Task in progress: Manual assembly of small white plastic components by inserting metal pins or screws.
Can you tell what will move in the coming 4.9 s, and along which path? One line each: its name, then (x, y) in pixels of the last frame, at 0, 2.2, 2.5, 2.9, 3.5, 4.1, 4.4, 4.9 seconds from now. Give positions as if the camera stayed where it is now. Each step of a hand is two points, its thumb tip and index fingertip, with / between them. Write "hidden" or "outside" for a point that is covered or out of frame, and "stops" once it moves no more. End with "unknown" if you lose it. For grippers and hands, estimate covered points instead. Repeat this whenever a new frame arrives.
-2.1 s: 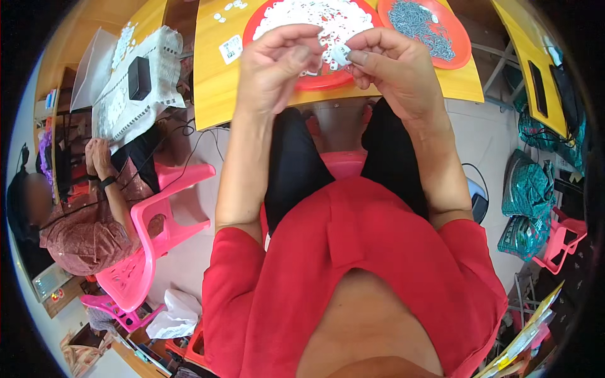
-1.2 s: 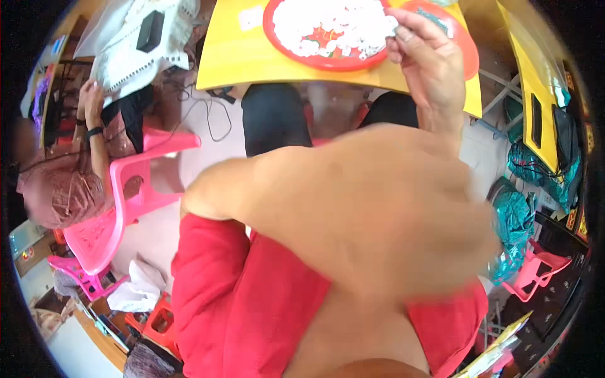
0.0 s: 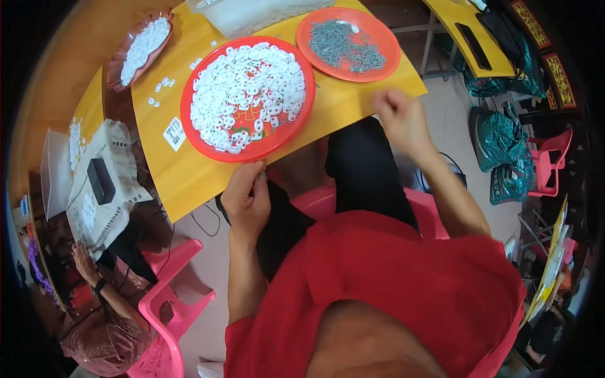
small white plastic piece with holes: hidden hidden hidden hidden hidden (233, 123) (235, 120) (243, 105)
left hand: (263, 172)/(262, 165) (234, 190)/(234, 181) (233, 143)/(234, 134) (247, 110)/(250, 102) (248, 113)/(256, 104) (237, 124)/(237, 119) (239, 123)/(237, 114) (242, 114)/(236, 100)
right hand: (381, 100)/(382, 102) (375, 57)/(364, 46) (350, 46)/(349, 41) (357, 44)/(357, 40) (374, 52)/(372, 43) (363, 64)/(362, 62) (364, 54)/(360, 52) (317, 60)/(308, 54)

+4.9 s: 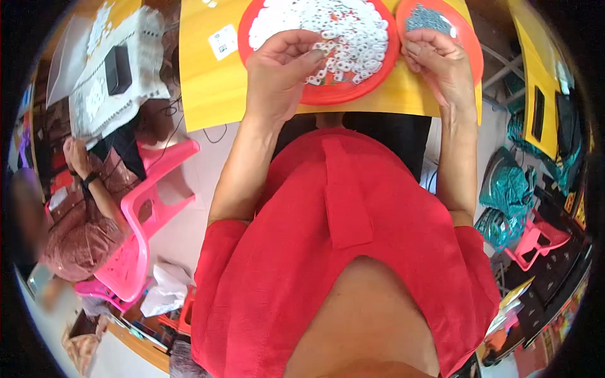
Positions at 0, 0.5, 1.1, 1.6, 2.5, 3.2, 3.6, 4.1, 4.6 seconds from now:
small white plastic piece with holes: (320, 47) (319, 52) (322, 53) (323, 51) (306, 65) (311, 61) (308, 63) stops
left hand: (316, 56)/(315, 38) (315, 60)/(316, 42) (320, 61)/(320, 44) (324, 59)/(322, 46) (303, 69)/(302, 56) (307, 66)/(307, 52) (302, 68)/(304, 53) stops
right hand: (413, 46)/(407, 34) (343, 40)/(335, 37) (336, 47)/(332, 48) (333, 49)/(331, 47) (460, 76)/(458, 63) (453, 52)/(449, 49) (455, 52)/(449, 47) (463, 64)/(464, 58) (454, 68)/(454, 64)

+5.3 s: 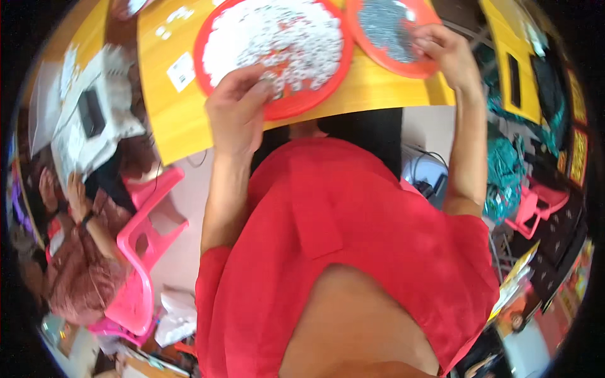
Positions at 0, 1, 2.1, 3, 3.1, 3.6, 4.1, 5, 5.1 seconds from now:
small white plastic piece with holes: (268, 77) (287, 75) (278, 75) (275, 77) (279, 77) (281, 78) (278, 81) (288, 74) (288, 75)
left hand: (268, 83)/(264, 68) (282, 82)/(280, 65) (274, 84)/(274, 67) (271, 85)/(271, 70) (275, 85)/(275, 69) (278, 87)/(278, 71) (272, 89)/(272, 73) (288, 82)/(286, 64) (288, 84)/(286, 66)
right hand: (418, 40)/(414, 38) (359, 36)/(347, 31) (421, 32)/(421, 36) (415, 44)/(414, 36) (410, 41)/(410, 27) (416, 32)/(409, 19) (406, 33)/(406, 35) (309, 60)/(308, 65) (302, 66)/(302, 69)

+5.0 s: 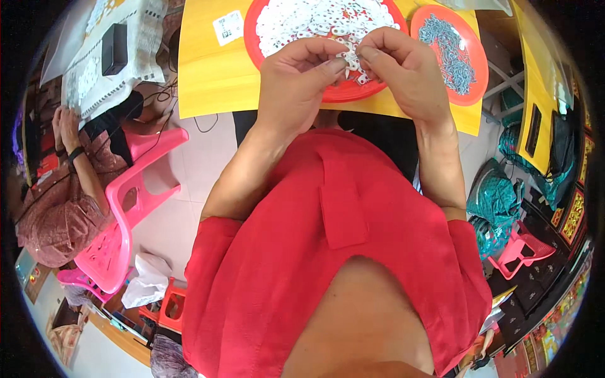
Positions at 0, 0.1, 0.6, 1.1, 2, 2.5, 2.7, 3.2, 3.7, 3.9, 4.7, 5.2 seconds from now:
small white plastic piece with holes: (344, 57) (344, 58) (339, 59) (335, 60) (275, 30) (313, 43) (315, 46) (331, 56) stops
white plastic cap piece: hidden hidden hidden hidden hidden (341, 40) (329, 47) (340, 57) (350, 60) (353, 57) (348, 56) (340, 56)
small metal pin: (356, 52) (352, 53) (347, 54) (339, 56) hidden hidden hidden hidden hidden hidden hidden hidden
left hand: (342, 64)/(345, 47) (342, 66)/(345, 49) (337, 67)/(339, 49) (333, 65)/(332, 48) (270, 38)/(270, 24) (308, 48)/(311, 34) (313, 52)/(316, 38) (330, 63)/(332, 47) stops
right hand: (367, 51)/(364, 55) (361, 54)/(357, 57) (357, 56)/(354, 59) (345, 59)/(344, 61) (347, 29)/(346, 21) (346, 44)/(342, 38) (344, 50)/(335, 41) (346, 55)/(338, 51) (359, 58)/(350, 55) (362, 57)/(352, 53) (355, 58)/(348, 47) (346, 59)/(339, 43)

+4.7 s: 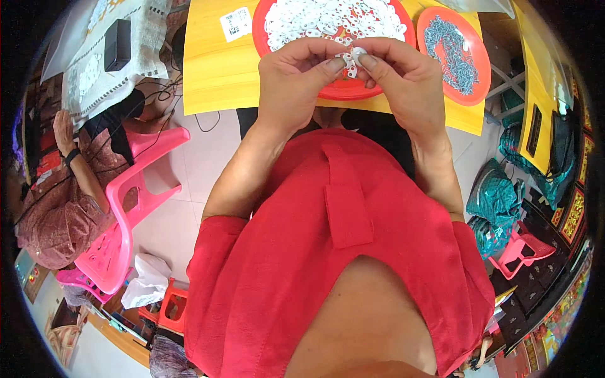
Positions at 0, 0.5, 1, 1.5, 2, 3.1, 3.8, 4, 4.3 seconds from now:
white plastic cap piece: (358, 55) (350, 54) (353, 56) (347, 62) (344, 61) hidden hidden hidden hidden
left hand: (342, 62)/(344, 48) (340, 60)/(342, 47) (347, 63)/(350, 38) (347, 73)/(351, 49) (347, 69)/(348, 52) (311, 50)/(313, 39) (331, 44)/(337, 39) (324, 49)/(325, 45) (320, 54)/(320, 51)
right hand: (366, 57)/(358, 46) (357, 58)/(350, 42) (364, 59)/(358, 50) (355, 62)/(352, 59) (350, 62)/(347, 62) unknown

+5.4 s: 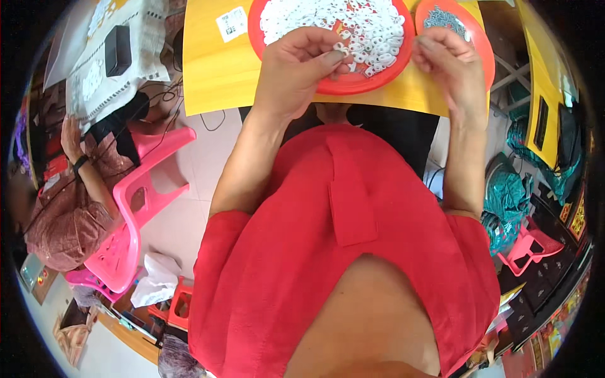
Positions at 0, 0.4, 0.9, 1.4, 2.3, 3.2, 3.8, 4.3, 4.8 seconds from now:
small white plastic piece with holes: (341, 48) (337, 51) (349, 52) (341, 51) (340, 50) (334, 52) (339, 52) (337, 56) (275, 25)
small metal pin: (415, 40) (352, 42) (352, 42) (349, 42) (345, 46) (338, 51) (343, 47) (340, 53) hidden
left hand: (338, 54)/(340, 41) (338, 53)/(338, 43) (348, 58)/(347, 47) (341, 55)/(342, 45) (341, 52)/(346, 46) (334, 52)/(339, 48) (338, 53)/(344, 47) (339, 55)/(343, 52) (277, 29)/(278, 23)
right hand: (429, 43)/(422, 38) (364, 42)/(358, 40) (364, 42)/(356, 39) (362, 42)/(353, 38) (358, 44)/(351, 43) (348, 50)/(344, 51) (353, 46)/(347, 45) (348, 52)/(345, 56) (341, 23)/(334, 19)

